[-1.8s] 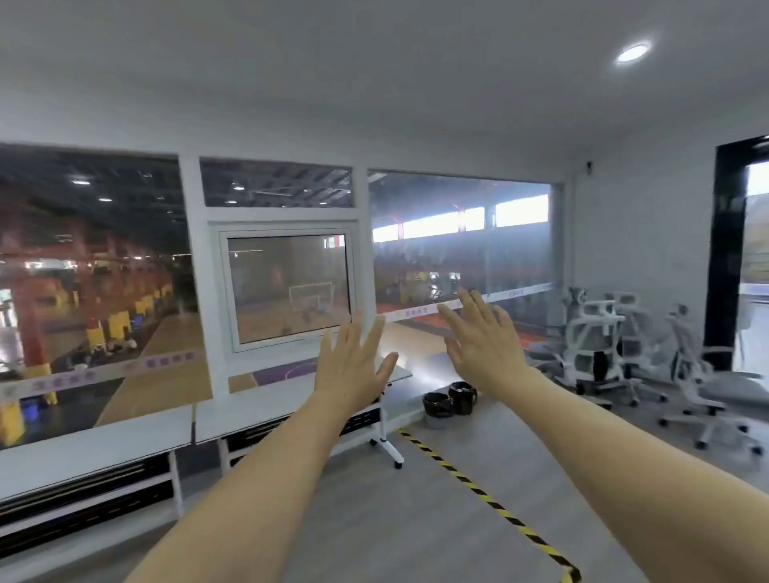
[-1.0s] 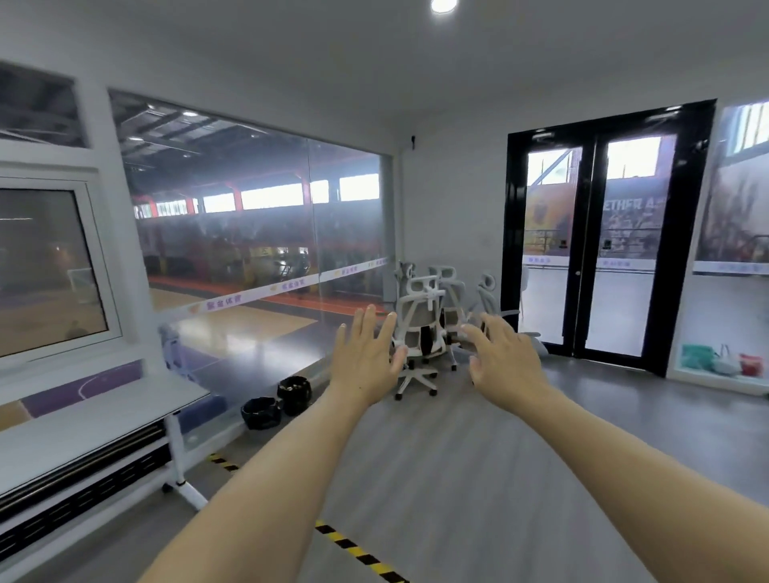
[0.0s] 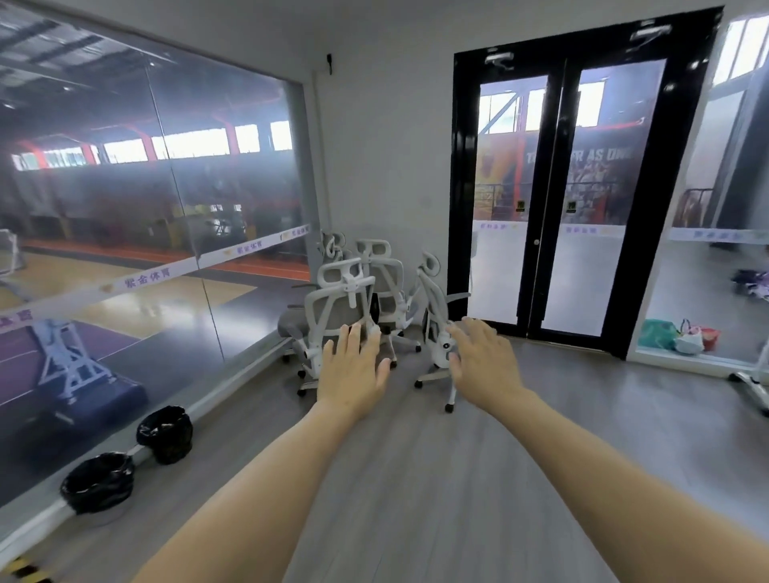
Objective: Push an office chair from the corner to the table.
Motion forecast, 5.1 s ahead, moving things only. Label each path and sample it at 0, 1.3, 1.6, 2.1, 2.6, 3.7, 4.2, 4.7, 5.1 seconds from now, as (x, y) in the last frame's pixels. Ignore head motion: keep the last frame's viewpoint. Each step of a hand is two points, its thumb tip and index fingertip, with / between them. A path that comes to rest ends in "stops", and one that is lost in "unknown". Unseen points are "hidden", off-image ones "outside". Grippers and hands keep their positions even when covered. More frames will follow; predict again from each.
white mesh office chair: (339, 325) (339, 325) (339, 325) (345, 328) (346, 333) (339, 365) (337, 400) (321, 461) (303, 542)
left hand: (385, 358)/(374, 333) (367, 268)/(360, 263) (355, 271)/(348, 269) (343, 277)/(337, 276) (345, 285)/(337, 283) (366, 305)/(353, 303) (369, 329)/(355, 330) (373, 373)/(357, 380) (364, 435)/(347, 450)
right hand: (455, 358)/(452, 329) (394, 261)/(391, 257) (378, 264)/(375, 262) (365, 273)/(361, 271) (362, 283)/(357, 278) (369, 296)/(359, 293) (369, 318)/(355, 317) (361, 357)/(343, 358) (341, 404)/(321, 411)

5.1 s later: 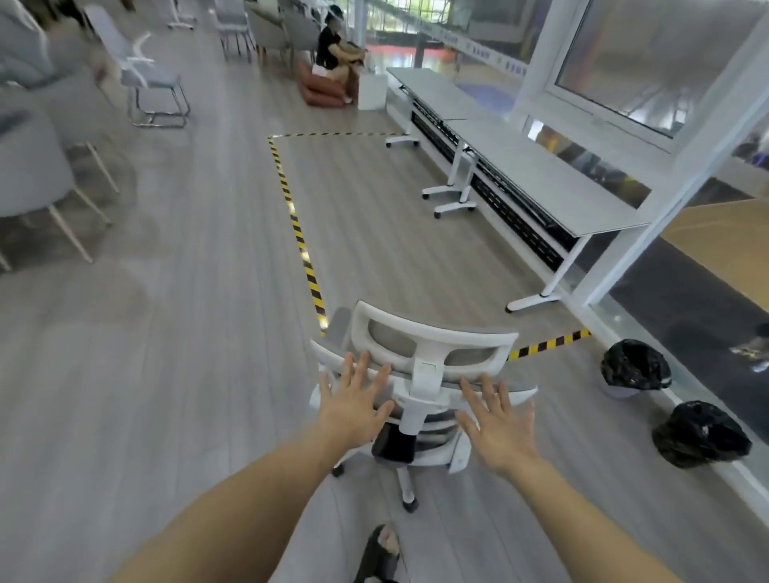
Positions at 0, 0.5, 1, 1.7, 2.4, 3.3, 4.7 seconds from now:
white mesh office chair: (415, 399) (350, 289) (319, 220) (301, 152) (292, 109) (295, 77) (314, 55)
left hand: (390, 397)/(384, 360) (327, 268)/(322, 250) (300, 197)/(292, 180) (285, 124)/(281, 118) (279, 84)/(275, 78) (283, 53)/(282, 50) (304, 34)/(306, 32)
right hand: (461, 408)/(465, 377) (377, 270)/(381, 253) (336, 196)/(340, 183) (316, 126)/(320, 119) (304, 87)/(306, 81) (304, 57)/(307, 54) (318, 40)/(323, 38)

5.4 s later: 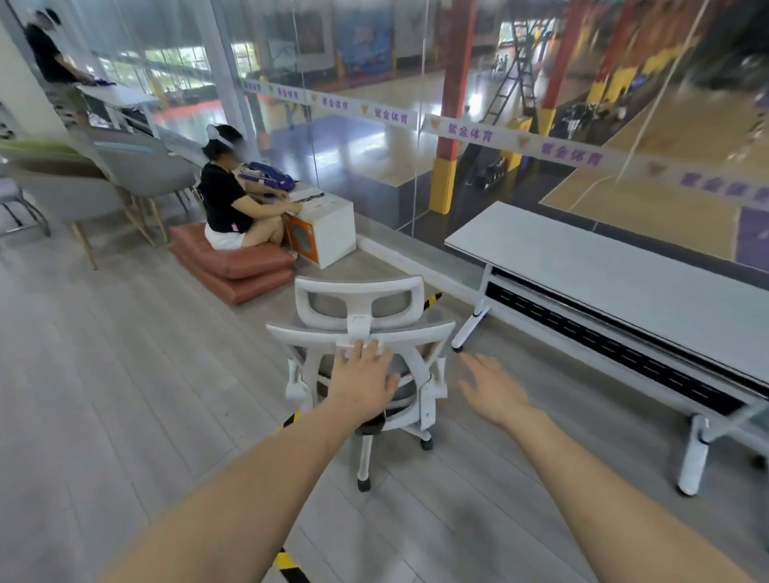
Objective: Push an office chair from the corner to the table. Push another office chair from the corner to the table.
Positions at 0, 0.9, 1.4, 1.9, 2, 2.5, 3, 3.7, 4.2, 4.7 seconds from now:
left hand: (395, 373)/(388, 346) outside unknown

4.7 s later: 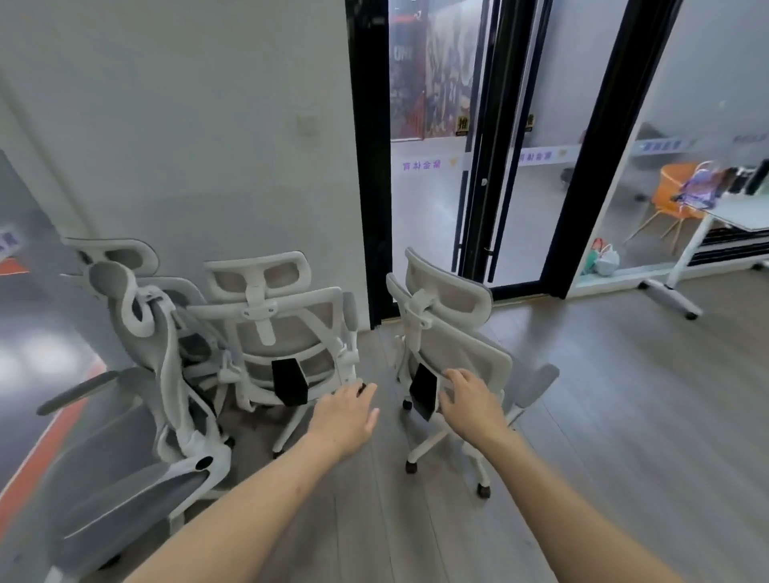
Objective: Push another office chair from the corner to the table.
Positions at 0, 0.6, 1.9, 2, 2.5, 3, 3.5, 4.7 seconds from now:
white mesh office chair: (451, 358) (445, 372) (482, 408) (493, 416) (573, 482) (659, 578) outside hidden
left hand: (375, 407)/(370, 386) (391, 308)/(396, 299) (418, 332)/(439, 317) (432, 338)/(453, 323) (527, 403)/(553, 386) (650, 516)/(688, 494) outside unknown
right hand: (442, 390)/(444, 373) (437, 333)/(447, 319) (465, 381)/(484, 355) (477, 395)/(500, 367) (585, 460)/(622, 451) outside outside unknown

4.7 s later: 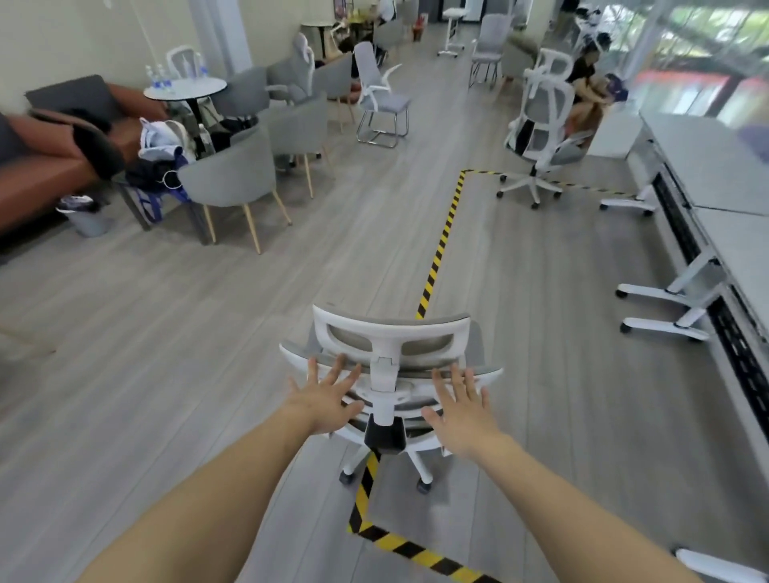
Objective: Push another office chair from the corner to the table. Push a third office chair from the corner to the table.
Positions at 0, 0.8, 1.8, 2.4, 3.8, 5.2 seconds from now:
white mesh office chair: (384, 391) (468, 213) (511, 136) (516, 111) (514, 91) hidden
left hand: (363, 402)/(361, 366) (456, 214)/(456, 200) (503, 135)/(503, 127) (507, 110)/(510, 103) (511, 96)/(515, 92) (546, 261)/(574, 274)
right hand: (426, 405)/(438, 370) (499, 215)/(505, 206) (532, 139)/(537, 131) (536, 117)/(541, 109) (531, 98)/(542, 99) (500, 277)/(502, 299)

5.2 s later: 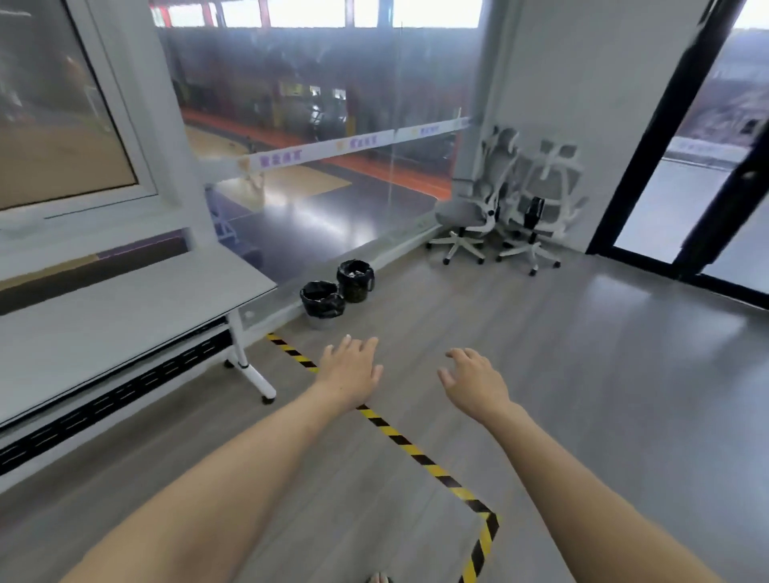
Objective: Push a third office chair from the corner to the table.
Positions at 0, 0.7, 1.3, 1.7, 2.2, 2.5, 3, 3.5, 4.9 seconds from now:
white mesh office chair: (541, 204) (541, 204) (541, 204) (541, 204) (541, 204) (541, 204) (541, 204) (540, 217) (598, 260)
left hand: (379, 363)/(372, 337) (468, 218)/(465, 207) (491, 183)/(488, 178) (509, 163)/(507, 160) (530, 157)/(528, 155) (536, 154)/(534, 153) (536, 150)/(536, 149) (535, 157)/(539, 154) (587, 182)/(599, 179)
right hand: (441, 367)/(449, 353) (512, 227)/(518, 225) (523, 187)/(527, 187) (535, 167)/(539, 166) (552, 161)/(555, 161) (554, 156)/(556, 157) (557, 153)/(560, 153) (560, 163)/(561, 162) (612, 195)/(615, 194)

